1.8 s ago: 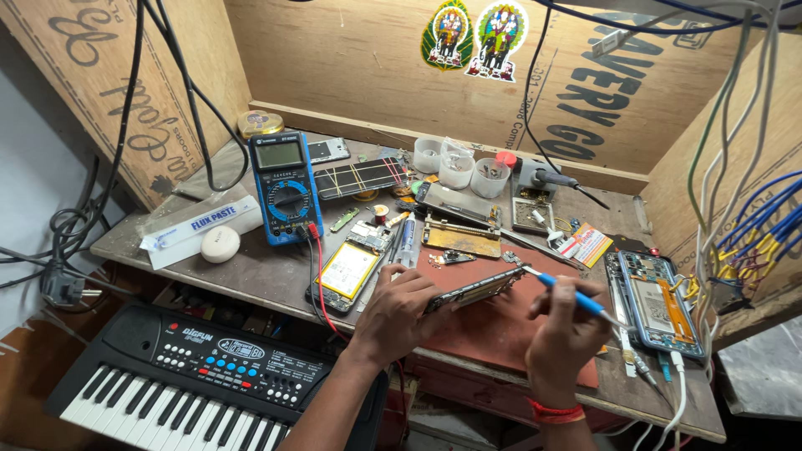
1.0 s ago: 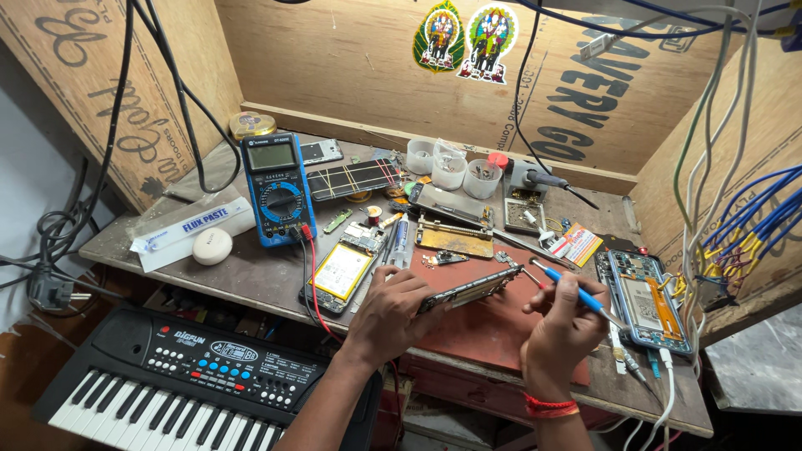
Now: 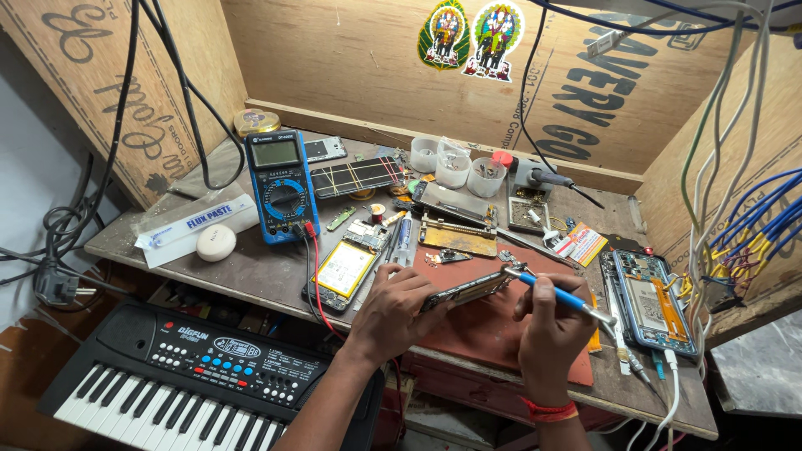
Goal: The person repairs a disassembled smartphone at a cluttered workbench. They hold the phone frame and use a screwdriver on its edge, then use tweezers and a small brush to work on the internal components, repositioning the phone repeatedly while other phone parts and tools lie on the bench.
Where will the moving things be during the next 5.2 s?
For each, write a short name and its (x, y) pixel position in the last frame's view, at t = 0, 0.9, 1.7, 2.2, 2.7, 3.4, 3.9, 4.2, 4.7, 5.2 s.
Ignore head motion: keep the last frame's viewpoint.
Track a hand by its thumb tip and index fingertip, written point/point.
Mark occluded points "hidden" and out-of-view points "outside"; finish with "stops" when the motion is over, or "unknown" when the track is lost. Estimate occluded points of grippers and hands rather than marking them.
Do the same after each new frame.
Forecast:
blue-handled metal pry tool: (560, 296) (520, 296) (504, 297) (531, 292) (529, 292) (529, 293) (524, 295) (521, 297) (511, 296) (500, 301)
right hand: (542, 280)/(541, 285) (504, 291)/(498, 289) (490, 298)/(483, 291) (515, 286)/(511, 284) (514, 288)/(508, 285) (514, 288)/(508, 284) (508, 290)/(503, 287) (506, 292)/(500, 288) (497, 295)/(491, 290) (486, 306)/(478, 293)

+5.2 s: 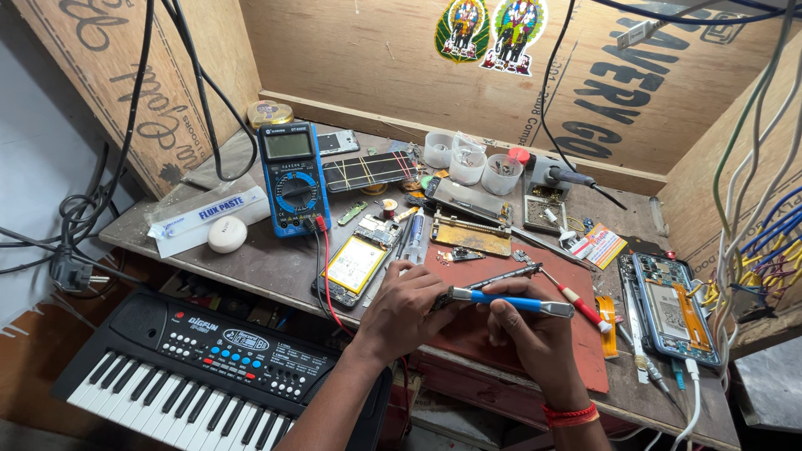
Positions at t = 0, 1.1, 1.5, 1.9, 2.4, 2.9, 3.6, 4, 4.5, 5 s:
blue-handled metal pry tool: (511, 302) (502, 310) (504, 310) (510, 307) (502, 311) (509, 305) (538, 289) (522, 297) (559, 297) (568, 297)
left hand: (452, 314)/(448, 299) (446, 310)/(447, 300) (448, 312)/(447, 301) (447, 314)/(447, 300) (447, 313)/(446, 301) (451, 313)/(445, 303) (461, 308)/(454, 296) (455, 308)/(454, 295) (457, 303)/(445, 274) (458, 303)/(449, 280)
right hand: (497, 306)/(489, 292) (491, 313)/(481, 304) (493, 311)/(482, 301) (496, 307)/(486, 298) (489, 314)/(480, 306) (496, 307)/(486, 298) (530, 280)/(518, 286) (510, 293)/(501, 296) (561, 277)/(547, 298) (559, 276)/(553, 299)

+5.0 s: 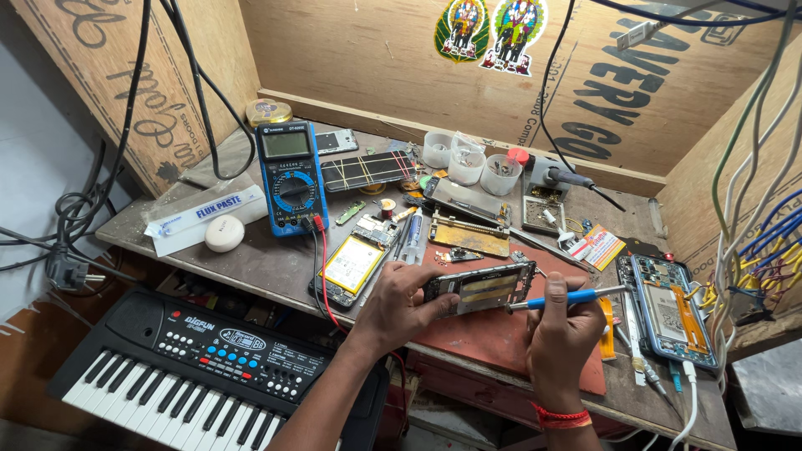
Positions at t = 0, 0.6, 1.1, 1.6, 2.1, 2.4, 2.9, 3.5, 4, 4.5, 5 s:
blue-handled metal pry tool: (566, 298) (565, 301) (564, 303) (563, 303) (563, 302) (562, 302) (536, 306) (511, 305) (502, 306) (516, 312) (527, 318)
left hand: (456, 303)/(448, 280) (454, 306)/(444, 294) (442, 302)/(443, 291) (439, 302)/(443, 292) (440, 300)/(444, 293) (441, 299)/(444, 291) (448, 294)/(439, 279) (450, 294)/(438, 286) stops
right hand: (557, 276)/(551, 299) (563, 277)/(547, 301) (559, 279)/(546, 302) (560, 280)/(548, 302) (560, 279)/(549, 301) (559, 278)/(547, 302) (514, 298)/(520, 285) (489, 305)/(492, 282) (481, 311)/(480, 284) (497, 313)/(496, 293) (505, 320)/(503, 306)

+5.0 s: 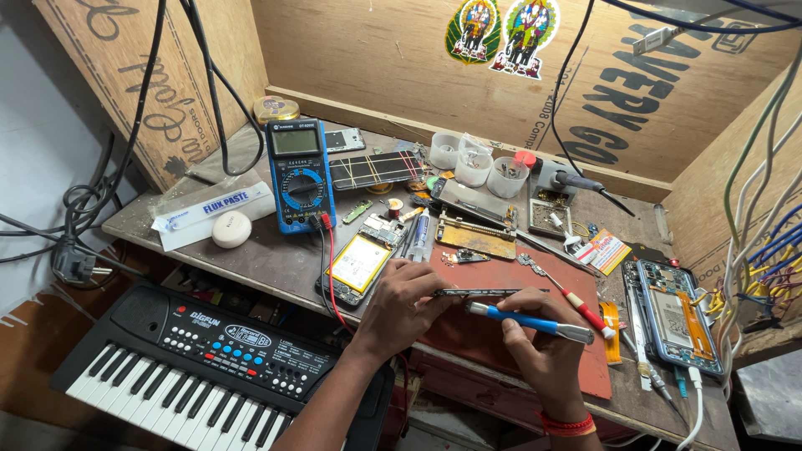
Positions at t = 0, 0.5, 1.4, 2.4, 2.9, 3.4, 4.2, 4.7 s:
disassembled phone frame: (480, 293) (480, 295) (481, 296) (481, 295) (488, 292) (462, 264) (467, 270) (470, 272)
blue-handled metal pry tool: (530, 321) (528, 322) (528, 323) (542, 317) (570, 320) (542, 290) (497, 283) (497, 283)
left hand: (457, 300)/(452, 289) (458, 300)/(450, 292) (454, 302)/(451, 294) (456, 303)/(450, 291) (457, 302)/(445, 293) (440, 279)/(427, 276) (443, 283)/(429, 282) (438, 287)/(428, 283)
right hand: (508, 323)/(506, 308) (506, 324)/(504, 310) (504, 325)/(502, 312) (515, 311)/(516, 298) (555, 299)/(541, 319) (517, 277)/(549, 272) (756, 328)/(767, 334) (660, 369)/(670, 365)

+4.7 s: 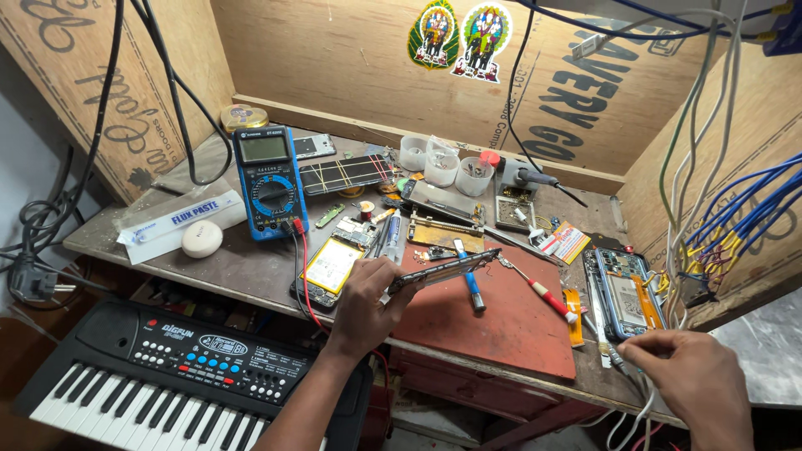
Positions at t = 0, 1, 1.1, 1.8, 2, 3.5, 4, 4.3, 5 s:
disassembled phone frame: (445, 269) (444, 272) (443, 271) (444, 273) (444, 275) (437, 286) stops
silver screwdriver with pink cap: (622, 362) (631, 343) (632, 343) (632, 292) (589, 255) (505, 264) (499, 267) (498, 266) (484, 273)
left hand: (415, 286)/(404, 283) (419, 286)/(404, 286) (420, 286)/(406, 285) (419, 287)/(407, 286) (420, 289)/(406, 286) (440, 299)/(439, 279) (438, 302)/(442, 284) (438, 304)/(443, 283) (424, 306)/(442, 282)
right hand: (626, 350)/(634, 346) (634, 353)/(655, 351) (631, 348)/(651, 342) (626, 281)/(593, 277) (596, 236)/(548, 240) (486, 264)/(476, 268) (477, 268)/(472, 269) (475, 267)/(470, 269) (455, 279)/(454, 280)

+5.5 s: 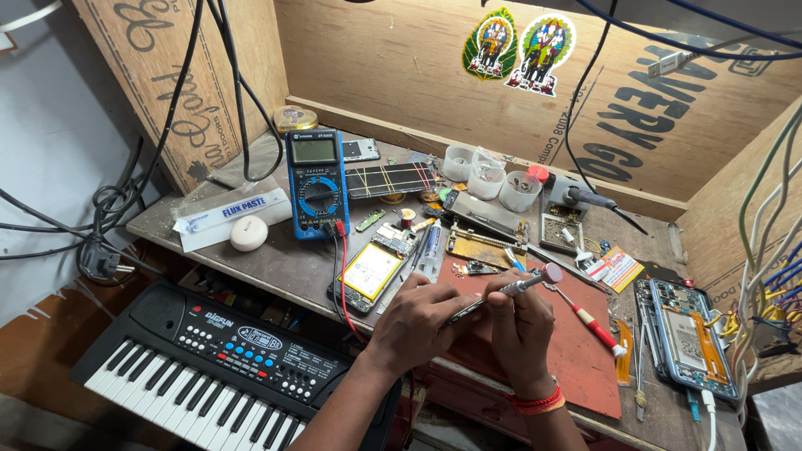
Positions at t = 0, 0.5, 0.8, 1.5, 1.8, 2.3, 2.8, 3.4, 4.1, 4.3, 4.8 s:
disassembled phone frame: (471, 308) (471, 308) (470, 309) (480, 297) (477, 293) (463, 295) (458, 287) (443, 316) (441, 324) stops
silver screwdriver with pink cap: (523, 284) (519, 285) (518, 283) (573, 281) (569, 286) (512, 321) (519, 311) (528, 302) (519, 295) stops
left hand: (461, 321)/(480, 296) (460, 321)/(479, 296) (452, 323)/(477, 298) (474, 317)/(471, 302) (470, 304)/(461, 289) (453, 289)/(444, 283) (436, 275)/(421, 238) (435, 272)/(439, 254) (441, 278)/(449, 261) stops
right hand: (492, 286)/(490, 299) (489, 288)/(488, 299) (487, 288)/(487, 298) (543, 292)/(524, 286) (529, 279)/(523, 279) (484, 275)/(492, 259) (489, 271)/(498, 261) (477, 282)/(479, 271) (475, 290)/(478, 286) (477, 294)/(479, 285) (477, 297)/(485, 284)

